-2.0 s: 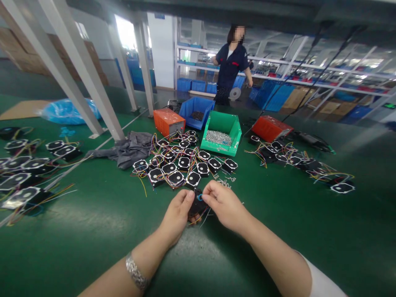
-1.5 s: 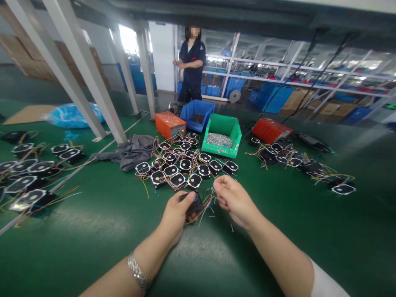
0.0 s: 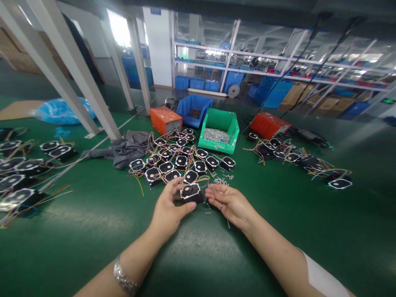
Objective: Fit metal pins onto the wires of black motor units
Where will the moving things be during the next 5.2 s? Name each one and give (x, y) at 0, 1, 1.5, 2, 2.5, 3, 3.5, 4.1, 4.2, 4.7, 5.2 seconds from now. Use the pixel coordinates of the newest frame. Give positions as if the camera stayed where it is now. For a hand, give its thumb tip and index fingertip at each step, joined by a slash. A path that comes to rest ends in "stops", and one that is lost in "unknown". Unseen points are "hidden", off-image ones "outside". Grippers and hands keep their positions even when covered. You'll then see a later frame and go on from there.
black motor unit with colored wires: (191, 194) (184, 195) (194, 193) (189, 192) (192, 194) (196, 199) (192, 195) (193, 195) (193, 195) (190, 193) (198, 202)
left hand: (195, 202)/(184, 179) (199, 207)/(189, 188) (195, 199)/(188, 184) (193, 198)/(185, 184) (196, 200)/(188, 187) (200, 203)/(192, 190) (194, 197)/(190, 189) (196, 196)/(189, 190) (195, 196)/(188, 191) (191, 194)/(187, 190) (198, 203)/(194, 198)
right hand: (212, 193)/(212, 185) (209, 190)/(212, 197) unknown

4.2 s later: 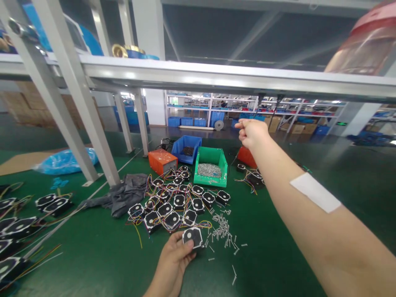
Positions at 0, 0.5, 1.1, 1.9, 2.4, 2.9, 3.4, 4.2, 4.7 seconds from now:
black motor unit with colored wires: (192, 238) (188, 237) (198, 243) (200, 240) (201, 247) (204, 255) (204, 257) (207, 267) (208, 279)
left hand: (194, 238)/(187, 234) (190, 237)/(186, 233) (198, 246)/(194, 241) (196, 242)/(194, 237) (197, 242)/(194, 234) (203, 254)/(198, 243) (204, 258)/(198, 246) (208, 267)/(201, 238) (211, 275)/(201, 235)
right hand: (243, 120)/(240, 119) (214, 213)/(216, 221) (209, 226)/(208, 234) (207, 239)/(199, 235) (215, 225)/(217, 220) (217, 222)/(215, 218) (206, 238)/(212, 242) (212, 225)/(212, 227) (202, 251)/(202, 248)

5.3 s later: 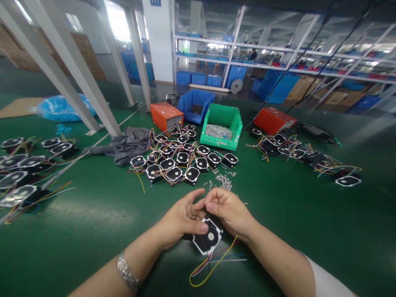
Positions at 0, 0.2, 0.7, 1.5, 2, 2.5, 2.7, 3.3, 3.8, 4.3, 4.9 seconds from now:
black motor unit with colored wires: (208, 236) (208, 238) (208, 241) (188, 220) (176, 194) (182, 186) (180, 175) stops
black motor unit with colored wires: (270, 148) (270, 148) (270, 148) (270, 148) (270, 150) (273, 164) (273, 175) (249, 182) (193, 195) stops
left hand: (209, 231)/(206, 191) (210, 232)/(207, 192) (209, 232)/(206, 191) (195, 212)/(191, 183) (174, 183)/(170, 186) (197, 205)/(197, 204) (196, 205)/(201, 194) (201, 197)/(204, 192) (194, 194)/(195, 184) (189, 198)/(192, 182) (191, 201)/(194, 184)
right hand: (207, 205)/(207, 204) (204, 212)/(206, 212) (204, 213)/(205, 216) (230, 170)/(224, 165) (258, 152)/(261, 146) (270, 166)/(265, 165) (269, 174)/(264, 171) (253, 178)/(253, 174) (225, 127)/(223, 125) (221, 134)/(224, 132) (212, 131)/(214, 130)

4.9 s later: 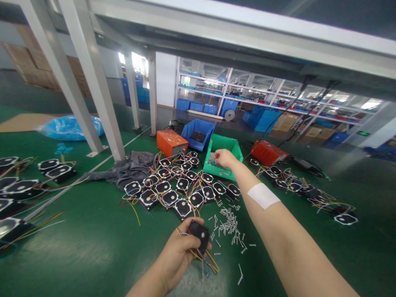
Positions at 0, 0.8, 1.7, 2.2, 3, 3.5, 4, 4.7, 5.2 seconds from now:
black motor unit with colored wires: (199, 236) (199, 235) (201, 234) (200, 234) (207, 240) (204, 245) (203, 241) (213, 232) (217, 245)
small blue ring: hidden hidden hidden hidden (211, 237) (207, 240) (205, 235) (202, 227) hidden
left hand: (200, 245)/(202, 222) (201, 244)/(203, 222) (203, 243)/(202, 227) (203, 244)/(202, 228) (206, 235)/(205, 228) (207, 234)/(201, 230) (203, 233)/(198, 231) (196, 225)/(196, 222) (213, 252)/(203, 224)
right hand: (214, 161)/(215, 160) (210, 164)/(211, 164) (227, 165)/(228, 165) (222, 164)/(224, 162) (216, 235)/(218, 239) (228, 223)/(229, 225) (250, 245)/(244, 238) (235, 235)/(228, 235) (231, 233)/(225, 235)

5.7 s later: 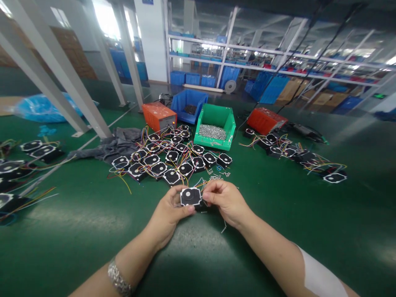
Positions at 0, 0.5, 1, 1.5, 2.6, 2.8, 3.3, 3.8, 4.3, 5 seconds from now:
black motor unit with colored wires: (191, 197) (188, 195) (185, 195) (187, 195) (193, 201) (193, 201) (189, 196) (183, 190) (184, 193) (178, 188)
left hand: (196, 207)/(188, 189) (195, 205)/(186, 189) (194, 204)/(181, 190) (194, 204)/(182, 191) (196, 213)/(192, 190) (196, 214)/(192, 190) (191, 206)/(188, 187) (182, 195)/(182, 180) (190, 200)/(181, 186) (182, 193)/(175, 183)
right hand: (202, 194)/(208, 194) (204, 199)/(198, 197) (203, 190)/(203, 188) (200, 196)/(197, 197) (207, 188)/(200, 190) (204, 189)/(200, 192) (203, 196)/(191, 186) (202, 202)/(199, 198) (204, 193)/(198, 188) (192, 208)/(187, 188)

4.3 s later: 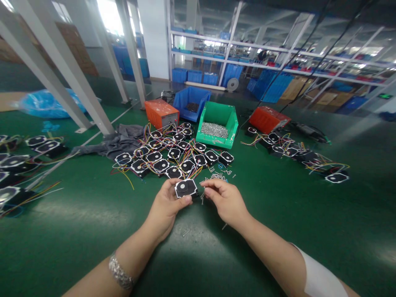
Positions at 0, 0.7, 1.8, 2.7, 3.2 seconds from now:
black motor unit with colored wires: (186, 189) (181, 185) (190, 206) (183, 201) (184, 209)
left hand: (192, 196)/(183, 183) (185, 190)/(177, 180) (190, 198)/(195, 192) (186, 188)/(184, 190) (190, 195)/(188, 196)
right hand: (206, 189)/(201, 185) (194, 205)/(189, 185) (203, 192)/(199, 192) (200, 201)/(202, 202) (204, 190)/(200, 189)

